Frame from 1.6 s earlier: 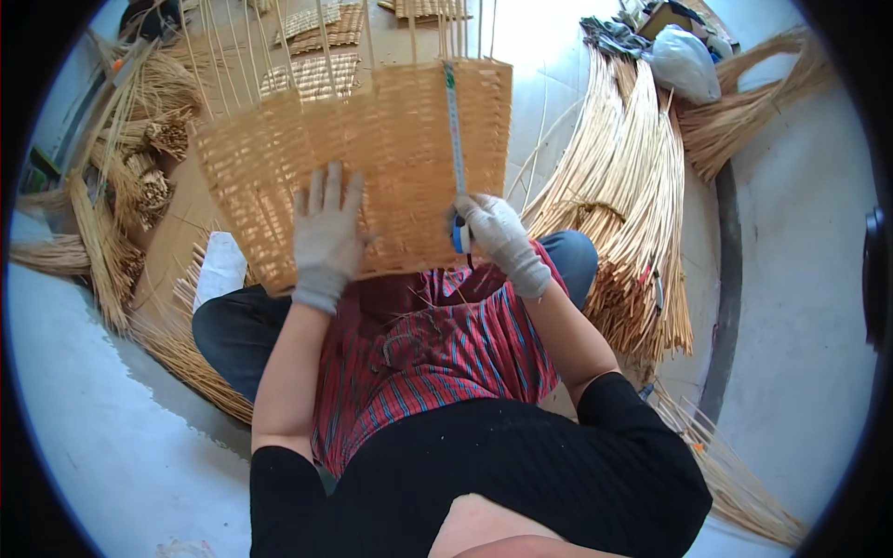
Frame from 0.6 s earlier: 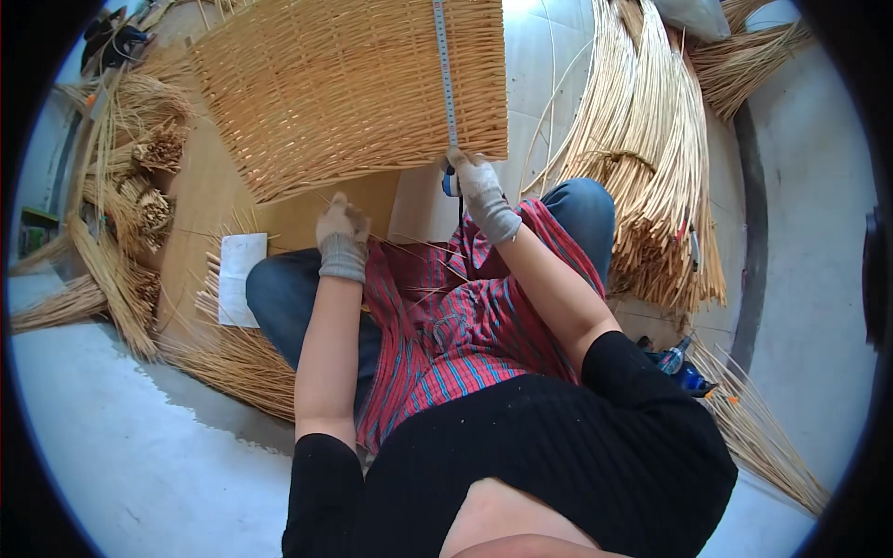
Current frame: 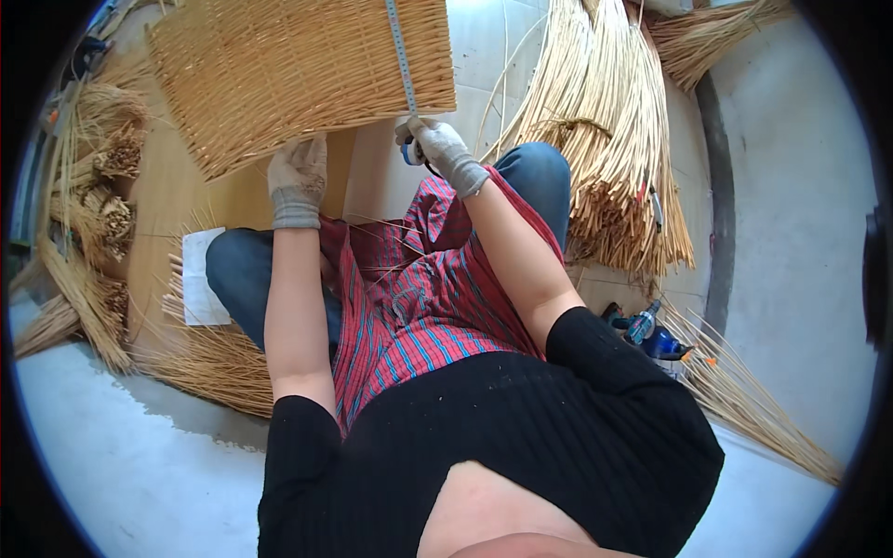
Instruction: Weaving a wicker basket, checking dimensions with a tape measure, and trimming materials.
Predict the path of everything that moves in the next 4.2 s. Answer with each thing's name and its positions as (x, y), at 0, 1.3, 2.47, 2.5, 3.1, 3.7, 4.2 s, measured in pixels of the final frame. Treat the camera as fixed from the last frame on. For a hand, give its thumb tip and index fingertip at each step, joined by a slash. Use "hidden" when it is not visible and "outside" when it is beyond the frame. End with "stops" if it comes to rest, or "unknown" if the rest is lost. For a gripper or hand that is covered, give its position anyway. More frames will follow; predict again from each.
unfinished wicker basket: (304, 67) (306, 39) (310, 53) (310, 56) (360, 180) (366, 172) (352, 185)
blue and white tape measure: (412, 151) (373, 176) (370, 165) (377, 169) hidden hidden (525, 336)
left hand: (290, 137)/(292, 131) (297, 141)/(308, 133) (308, 144)/(314, 145) (309, 145)/(315, 147) (383, 271)/(381, 273) (388, 267)/(390, 270) (401, 272)/(412, 264)
right hand: (411, 120)/(402, 136) (366, 138)/(357, 150) (374, 125)/(363, 139) (380, 125)/(366, 140) (492, 337)/(493, 328) (476, 330)/(481, 317) (443, 300)/(437, 286)

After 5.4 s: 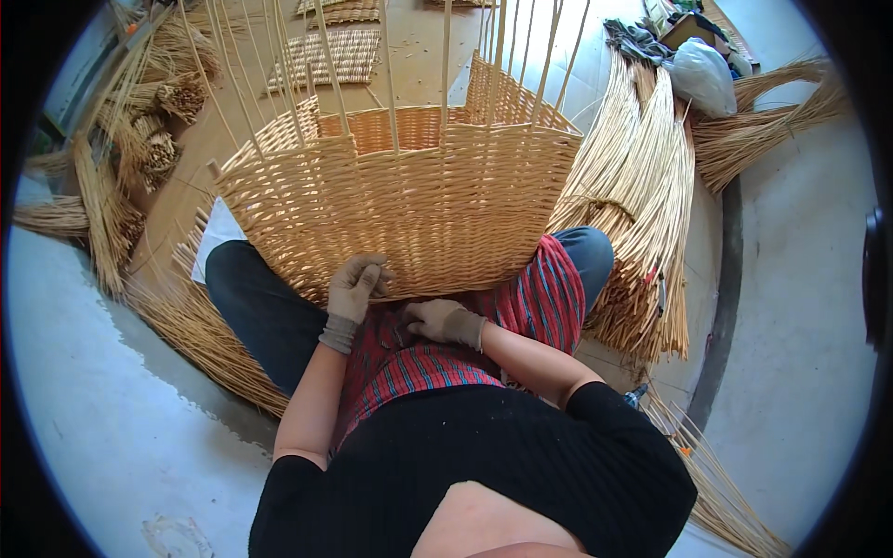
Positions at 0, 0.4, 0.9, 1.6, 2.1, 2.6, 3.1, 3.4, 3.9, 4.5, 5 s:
short wicker strand: hidden hidden hidden hidden hidden (402, 88) (399, 85) (399, 93) (416, 80) (453, 88) (483, 140)
left hand: (373, 266)/(382, 259) (371, 265)/(380, 258) (367, 264)/(374, 257) (437, 129)/(433, 102) (435, 122)/(441, 121) (438, 129)/(433, 128) (424, 126)/(423, 125) (423, 125)/(424, 124) (425, 116)/(431, 118) (427, 121)/(448, 117) (447, 147)/(435, 129)
right hand: (410, 330)/(407, 318) (408, 329)/(406, 317) (407, 328)/(406, 317) (526, 154)/(522, 137) (507, 83)/(502, 84) (472, 139)/(466, 112) (452, 129)/(448, 104) (450, 129)/(447, 105) (448, 127)/(443, 103) (477, 57)/(486, 49) (546, 150)/(528, 146)

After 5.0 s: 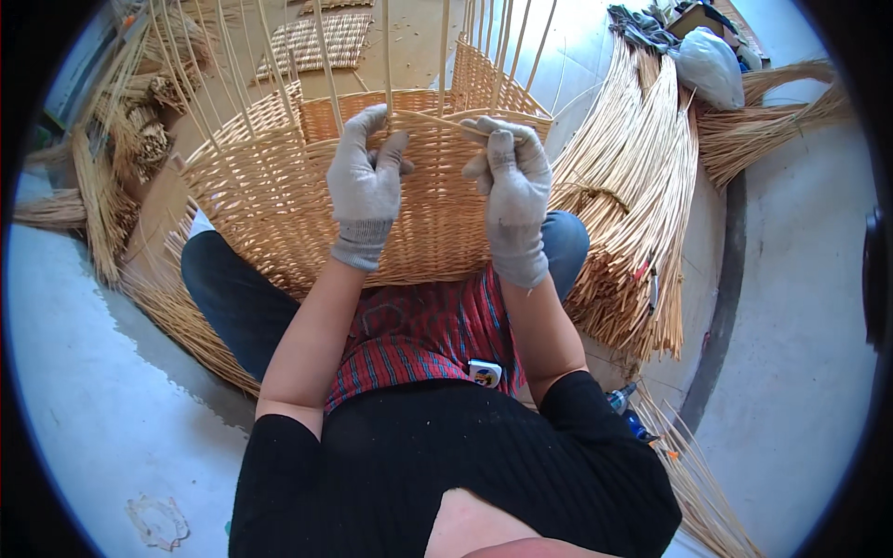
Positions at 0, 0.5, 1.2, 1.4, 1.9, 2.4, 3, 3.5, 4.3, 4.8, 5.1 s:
short wicker strand: (435, 121) (334, 148) (362, 69) (390, 47) (421, 88) (441, 102) (480, 104) (466, 101) hidden hidden hidden
left hand: (398, 130)/(388, 112) (383, 119)/(382, 102) (375, 94)/(355, 71) (380, 86)/(371, 76) (393, 86)/(394, 77) (395, 91)/(399, 81) (392, 88)/(367, 54) (447, 92)/(436, 99) (479, 117)/(498, 84) (478, 122)/(503, 101) (481, 132)/(507, 100)
right hand: (503, 130)/(484, 125) (357, 162)/(337, 139) (373, 108)/(393, 63) (379, 110)/(398, 61) (461, 63)/(469, 45) (495, 104)/(485, 99) (542, 109)/(541, 83) (494, 115)/(486, 77) (515, 131)/(528, 98) (524, 130)/(538, 109) (531, 139)/(573, 92)

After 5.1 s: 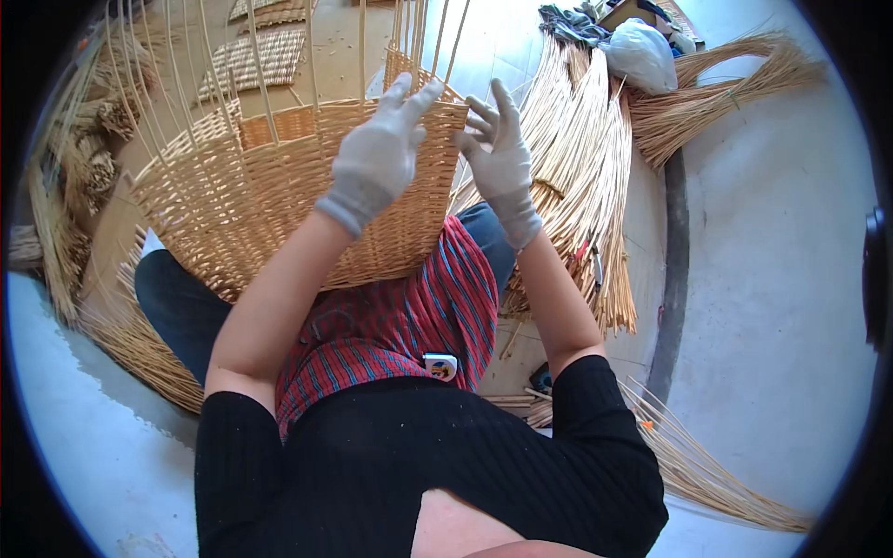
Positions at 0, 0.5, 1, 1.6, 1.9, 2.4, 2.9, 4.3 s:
unfinished wicker basket: (310, 195) (304, 202) (302, 146) (298, 122) (298, 122) (298, 132) (293, 99) (353, 117)
blue and white tape measure: (440, 367) (434, 364) (433, 353) (366, 234) (376, 260) (346, 164) (350, 244) (404, 272)
left hand: (408, 130)/(432, 98) (314, 217)/(325, 172) (323, 130)/(326, 85) (360, 222)/(361, 220) (250, 202)/(258, 196) (273, 240)/(290, 244) (252, 180)/(268, 191) (305, 193)/(295, 157)
right hand: (456, 132)/(495, 85) (446, 371)/(421, 358) (431, 365)/(418, 346) (353, 238)/(368, 205) (365, 256)/(371, 253) (343, 129)/(336, 154) (349, 212)/(352, 228) (410, 235)/(397, 244)

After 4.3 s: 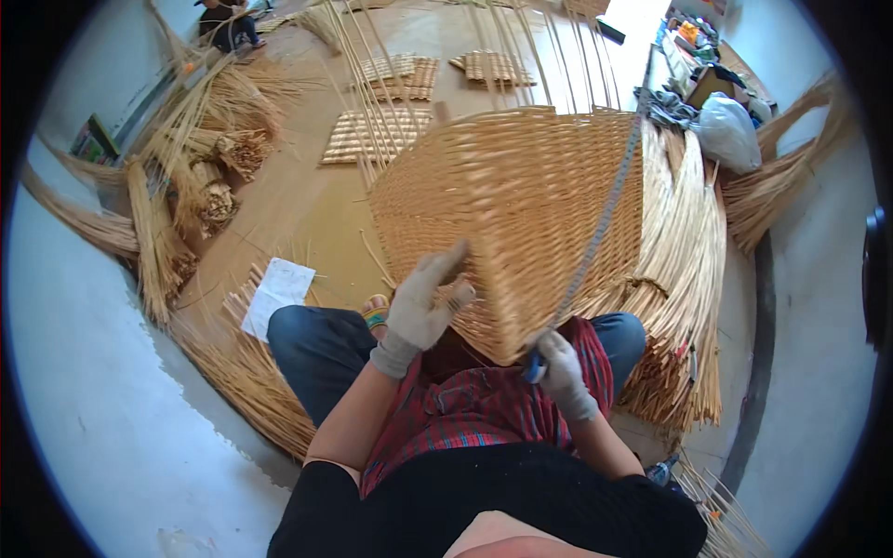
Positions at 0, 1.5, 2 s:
unfinished wicker basket: (505, 223) (430, 252) (448, 259)
blue and white tape measure: (534, 365) (530, 349) (560, 354)
left hand: (466, 291)/(458, 256) (455, 215)/(438, 196) (457, 213)/(436, 206)
right hand: (542, 333)/(529, 340) (535, 319)/(520, 320) (590, 333)/(568, 336)

